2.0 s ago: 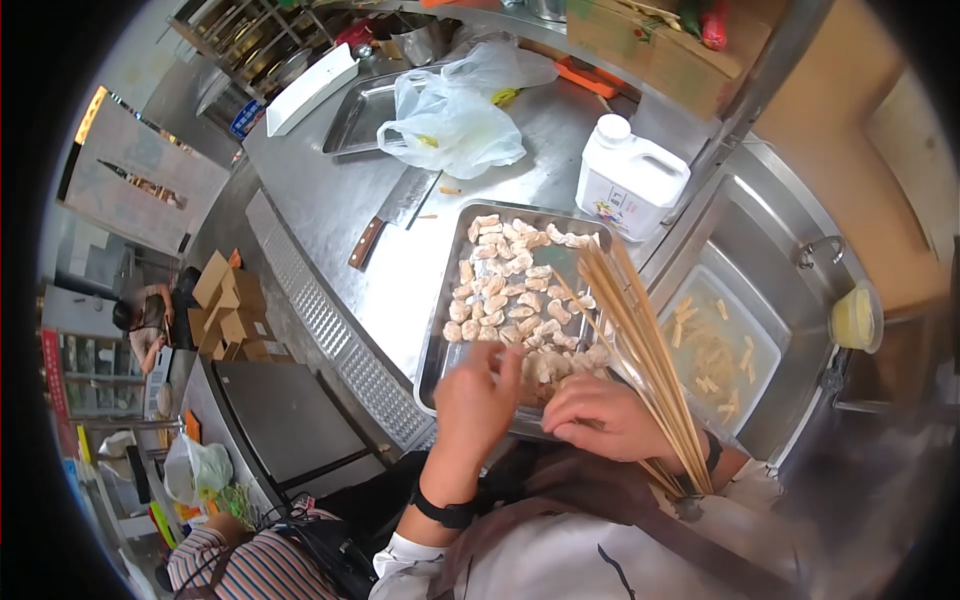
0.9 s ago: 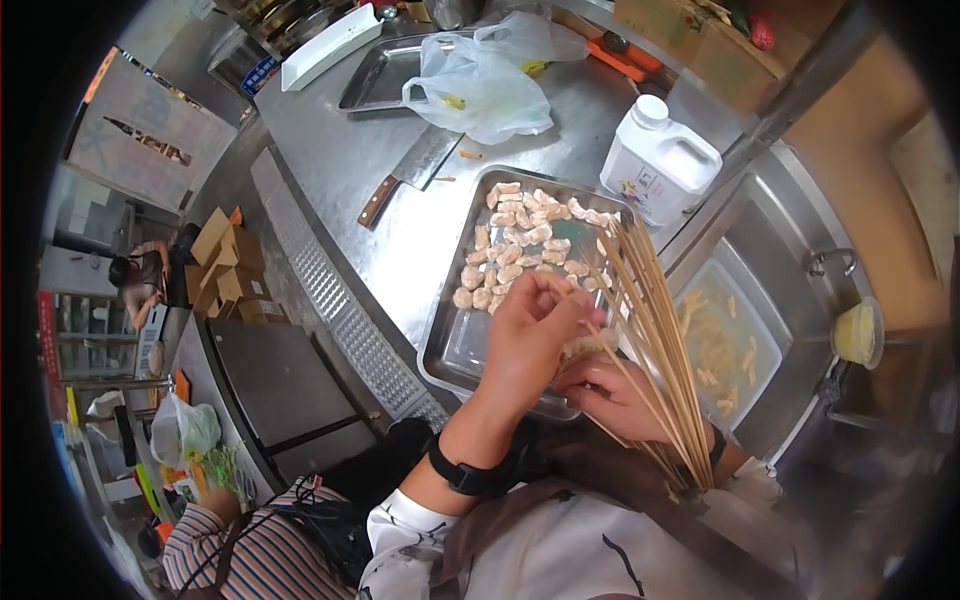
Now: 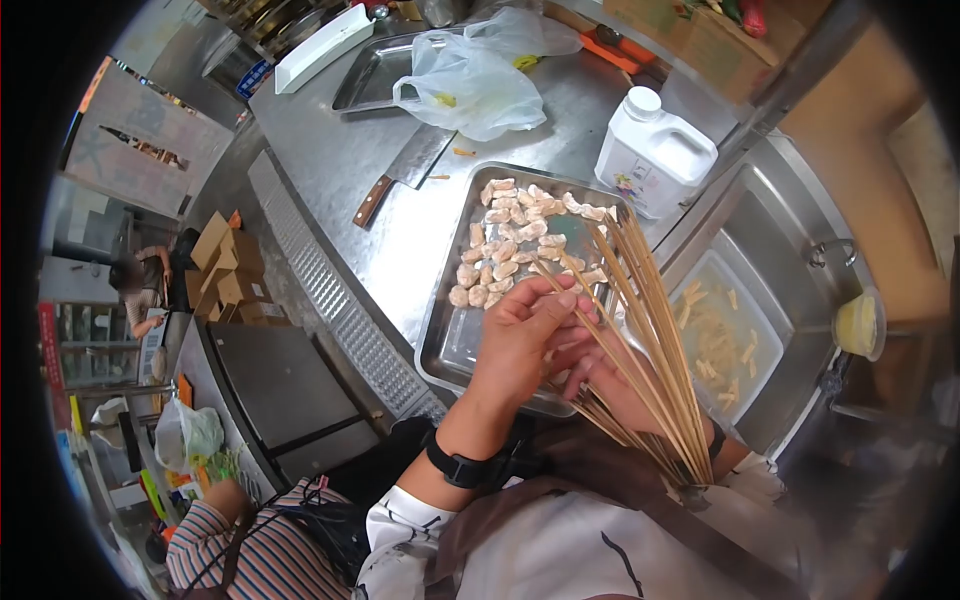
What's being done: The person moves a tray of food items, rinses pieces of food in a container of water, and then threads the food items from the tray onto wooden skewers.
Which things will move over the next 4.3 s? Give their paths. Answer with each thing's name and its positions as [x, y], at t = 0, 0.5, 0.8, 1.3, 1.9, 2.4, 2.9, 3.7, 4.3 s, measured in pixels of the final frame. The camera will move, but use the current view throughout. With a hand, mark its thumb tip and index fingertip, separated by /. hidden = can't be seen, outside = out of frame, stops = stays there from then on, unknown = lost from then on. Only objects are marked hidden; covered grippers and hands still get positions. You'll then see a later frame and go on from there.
pale meatball: [459, 295] [464, 291] [467, 289] [472, 285] [501, 284] [511, 286] [551, 306] hidden hidden
left hand: [566, 297]/[569, 281] [482, 312]/[475, 293] [480, 311]/[483, 286] [456, 275]/[475, 267] [480, 276]/[506, 267] [491, 284]/[513, 268] [535, 305]/[557, 292] [531, 315]/[508, 294] [595, 292]/[593, 283]
right hand: [579, 364]/[561, 346] [589, 360]/[567, 334] [588, 357]/[568, 324] [577, 366]/[556, 336] [582, 369]/[559, 340] [584, 366]/[561, 339] [583, 352]/[583, 336] [562, 401]/[555, 393] [560, 404]/[542, 392]

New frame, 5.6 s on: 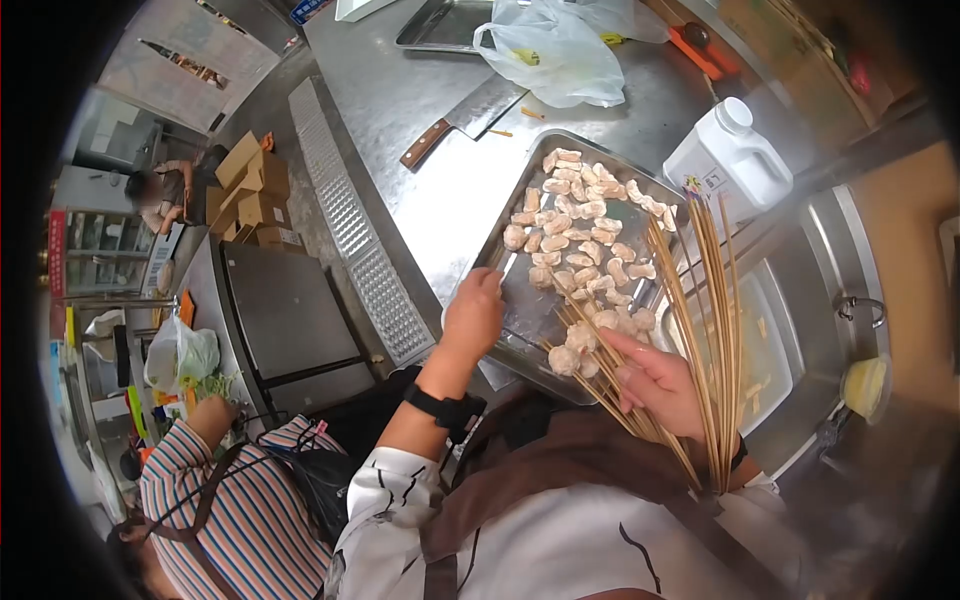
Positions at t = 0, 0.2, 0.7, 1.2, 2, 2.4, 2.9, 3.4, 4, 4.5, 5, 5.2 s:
bunch of wooden skewers: [702, 352] [707, 350] [703, 344] [699, 346] [713, 349] [714, 348] [711, 349] [709, 347] [706, 349] [714, 352] [714, 354] [722, 361]
pale meatball: hidden hidden [528, 255] [534, 254] hidden hidden [543, 280] [543, 268] [567, 277] [592, 296] [601, 317] [596, 319]
left hand: [498, 301]/[501, 272] [499, 302]/[501, 275] [510, 241]/[539, 239] [513, 240]/[545, 238] [579, 293]/[583, 303] [575, 300]/[584, 304] [529, 268]/[554, 259] [524, 257]/[549, 248] [553, 271]/[572, 258] [582, 294]/[602, 282] [599, 312]/[613, 304] [597, 315]/[601, 310]
right hand: [620, 378]/[604, 329] [616, 379]/[603, 330] [620, 376]/[602, 329] [617, 373]/[600, 331] [640, 364]/[614, 332] [637, 375]/[619, 336] [625, 381]/[611, 337] [624, 381]/[608, 338] [627, 370]/[610, 332] [630, 372]/[617, 331] [627, 375]/[615, 333] [642, 373]/[647, 317]

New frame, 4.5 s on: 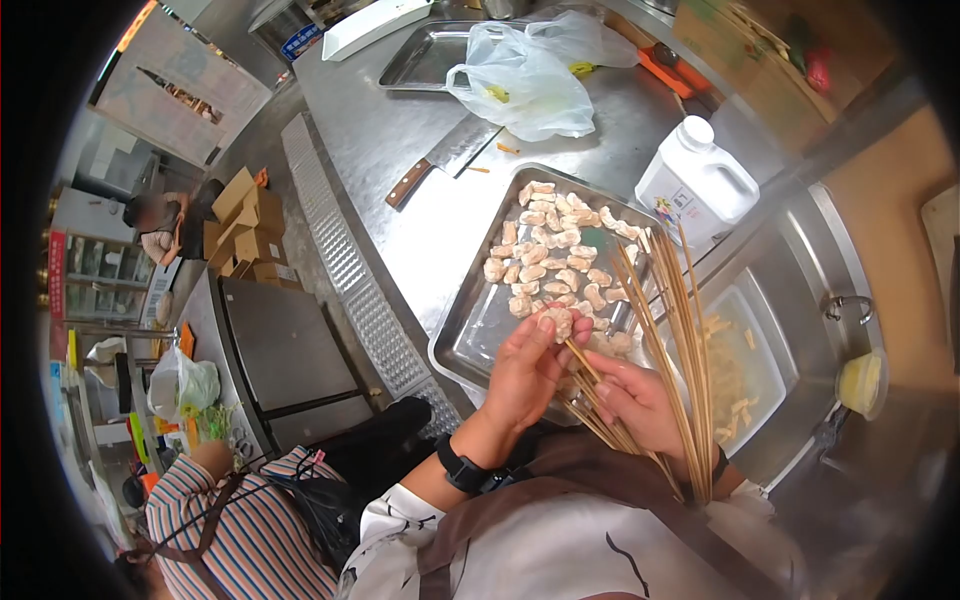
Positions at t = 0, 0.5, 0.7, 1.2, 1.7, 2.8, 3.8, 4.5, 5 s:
bunch of wooden skewers: [681, 367] [682, 369] [685, 376] [680, 385] [700, 383] [690, 355] [692, 359] stops
pale meatball: [558, 322] [567, 342] [566, 343] hidden hidden hidden hidden hidden hidden
pale meatball: [519, 306] [519, 306] [519, 306] hidden hidden [492, 276] [541, 292] [572, 328] hidden
left hand: [547, 321]/[568, 309] [564, 337]/[579, 328] [564, 340]/[570, 335] [620, 298]/[612, 286] [590, 316]/[564, 270] [480, 274]/[498, 259] [530, 291]/[552, 276] [568, 331]/[586, 314] [550, 317]/[524, 278]
right hand: [599, 392]/[585, 354] [596, 395]/[583, 355] [606, 392]/[606, 339] [589, 428]/[582, 419] [640, 375]/[623, 340] [613, 385]/[593, 348] [614, 388]/[592, 349] [613, 388]/[591, 351] [596, 427]/[581, 421]

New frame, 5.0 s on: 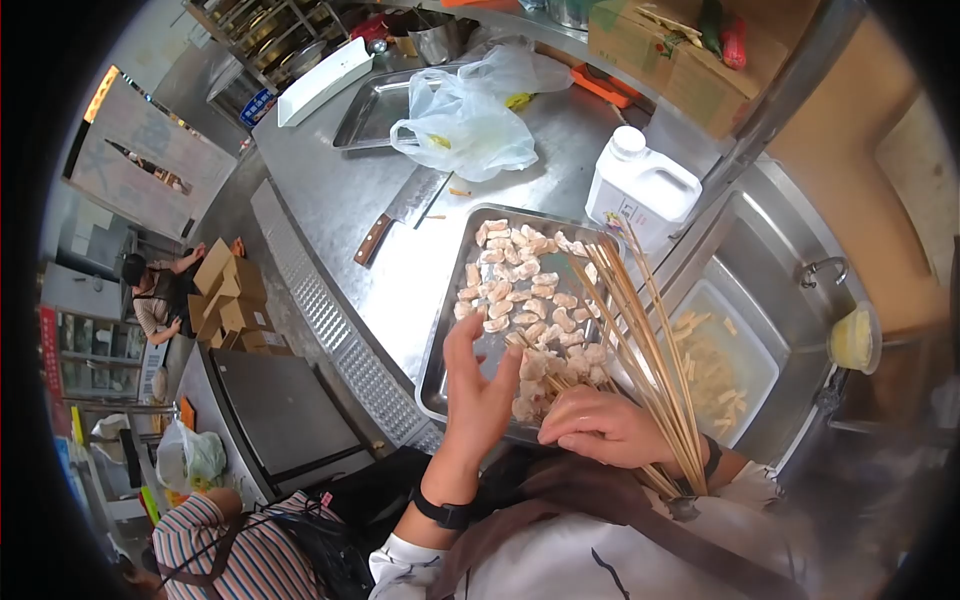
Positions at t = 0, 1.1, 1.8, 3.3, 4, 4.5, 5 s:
bunch of wooden skewers: [648, 367] [628, 375] [619, 381] [618, 379] [620, 382] [622, 380] [627, 376]
pale meatball: [463, 310] [463, 310] [463, 310] [467, 312] [480, 313] [479, 313] [502, 322]
left hand: [509, 347]/[478, 316] [544, 339]/[513, 292] [518, 340]/[519, 316] [445, 308]/[473, 291] [464, 311]/[476, 290] [456, 304]/[478, 290] [487, 315]/[505, 302]
right hand: [566, 442]/[551, 438] [580, 384]/[554, 371] [583, 398]/[562, 376] [573, 405]/[555, 373] [574, 405]/[555, 372] [577, 401]/[557, 372] [584, 393]/[560, 362]

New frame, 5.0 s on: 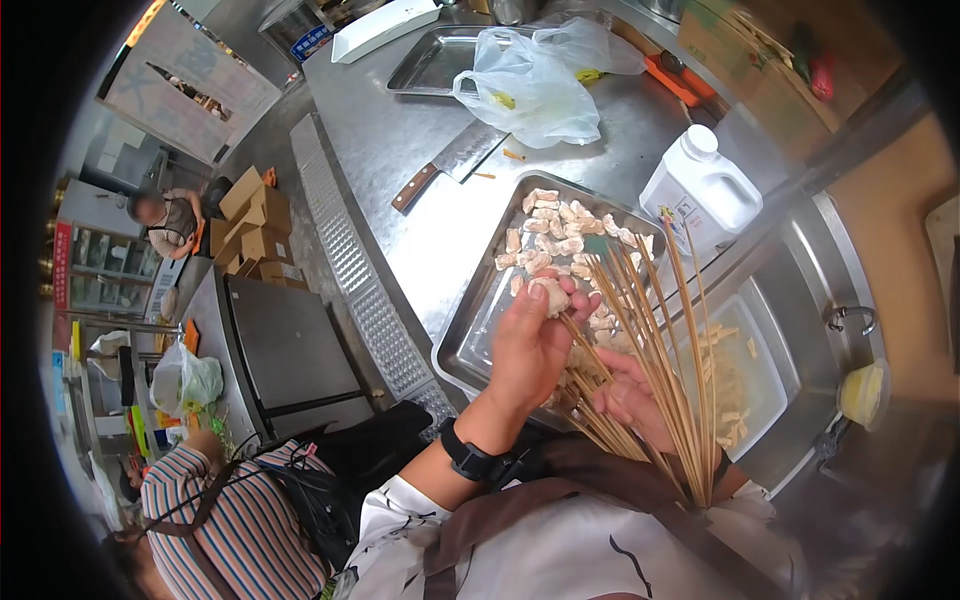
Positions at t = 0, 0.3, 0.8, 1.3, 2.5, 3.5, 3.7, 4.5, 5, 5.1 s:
bunch of wooden skewers: [663, 378] [665, 375] [669, 375] [666, 381] [645, 399] [673, 356] [669, 360] [651, 376] [648, 425] [644, 433]
pale meatball: [550, 297] [571, 308] [589, 337] hidden hidden hidden hidden hidden hidden hidden
pale meatball: hidden hidden hidden hidden hidden hidden hidden [510, 346] [471, 296] [465, 297]
pale meatball: hidden hidden hidden hidden hidden hidden [473, 304] [440, 351] stops
left hand: [537, 287]/[557, 276] [555, 300]/[578, 291] [582, 331]/[601, 321] [596, 316]/[593, 315] [596, 404]/[615, 390] [550, 389]/[556, 372] [537, 343]/[542, 315] [518, 352]/[508, 331] [443, 292]/[477, 274] [441, 295]/[473, 275]
right hand: [617, 387]/[598, 350] [619, 387]/[604, 350] [619, 390]/[613, 348] [608, 424]/[599, 416] [667, 383]/[648, 368] [713, 336]/[692, 314] unknown

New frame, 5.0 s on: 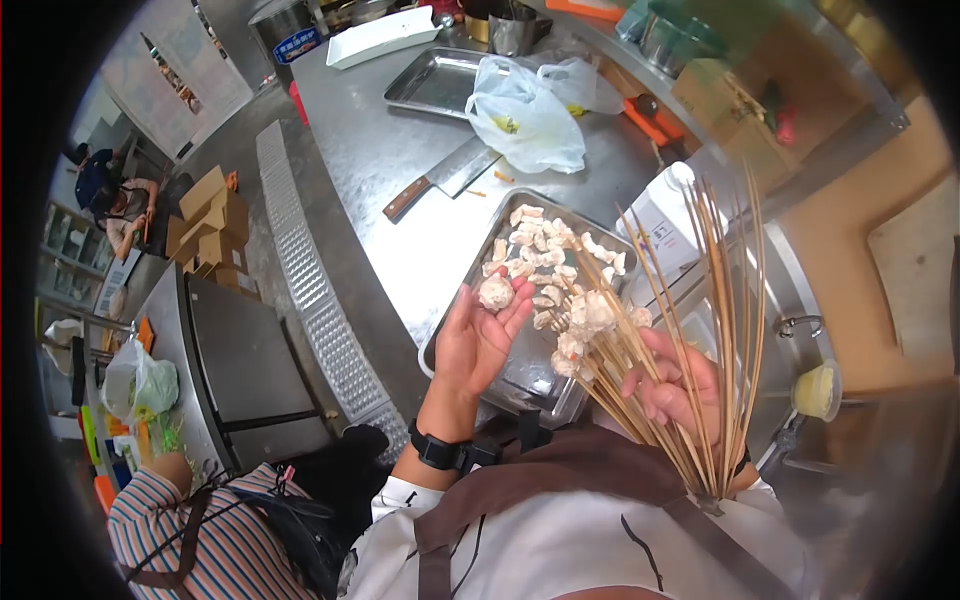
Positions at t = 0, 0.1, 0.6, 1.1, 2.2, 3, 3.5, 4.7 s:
bunch of wooden skewers: [690, 375] [692, 378] [641, 370] [649, 369] [659, 370] [663, 365] [668, 367] [644, 338]
pale meatball: [497, 292] [495, 292] [479, 273] [509, 266] [552, 295] [568, 326] hidden hidden
left hand: [470, 288]/[503, 273] [473, 289]/[502, 272] [459, 266]/[486, 244] [485, 247]/[514, 240] [548, 284]/[562, 281] [572, 313]/[580, 311] [551, 309]/[527, 274] [451, 346]/[447, 343]
right hand: [655, 391]/[640, 329] [647, 398]/[628, 334] [591, 397]/[568, 354] [603, 389]/[578, 348] [624, 391]/[598, 348] [622, 369]/[607, 360] [626, 365]/[605, 350] [586, 375]/[564, 348]

